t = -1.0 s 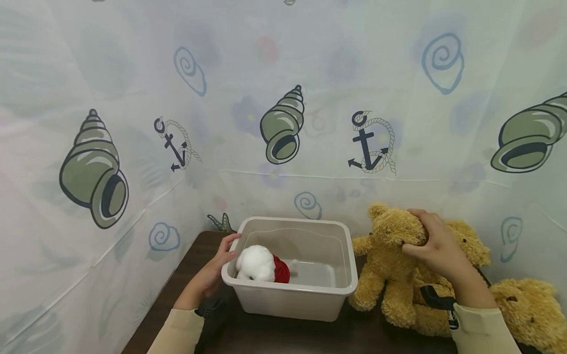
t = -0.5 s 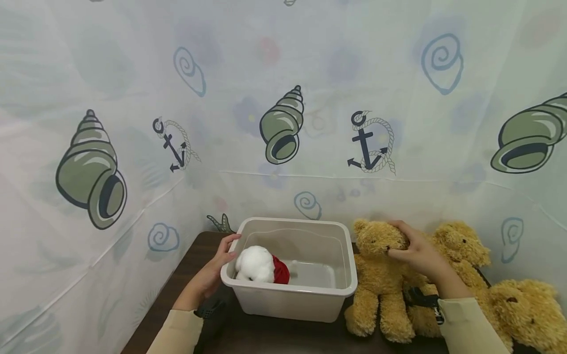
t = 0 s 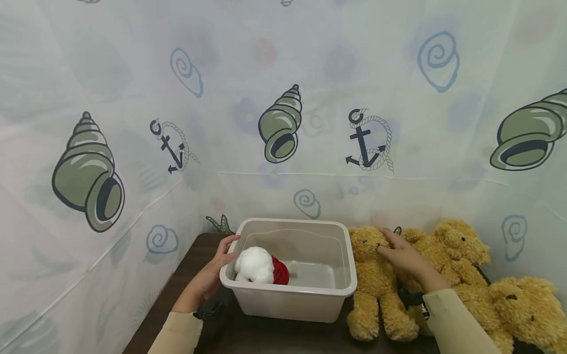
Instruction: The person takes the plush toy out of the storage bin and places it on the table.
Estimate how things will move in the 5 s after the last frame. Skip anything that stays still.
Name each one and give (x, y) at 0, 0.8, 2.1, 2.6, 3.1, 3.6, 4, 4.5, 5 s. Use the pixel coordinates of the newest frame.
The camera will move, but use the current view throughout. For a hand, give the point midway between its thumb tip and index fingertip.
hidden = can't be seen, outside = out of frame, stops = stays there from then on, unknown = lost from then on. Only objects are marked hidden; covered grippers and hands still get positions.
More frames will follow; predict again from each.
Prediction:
white plush dog in red sweater: (261, 269) (261, 269) (261, 269) (261, 269) (261, 269) (269, 266) (274, 261) (277, 255) (291, 233)
right hand: (365, 235) (372, 237) (335, 213) (270, 220) (240, 252) (254, 263) (265, 252) (271, 247) (296, 227)

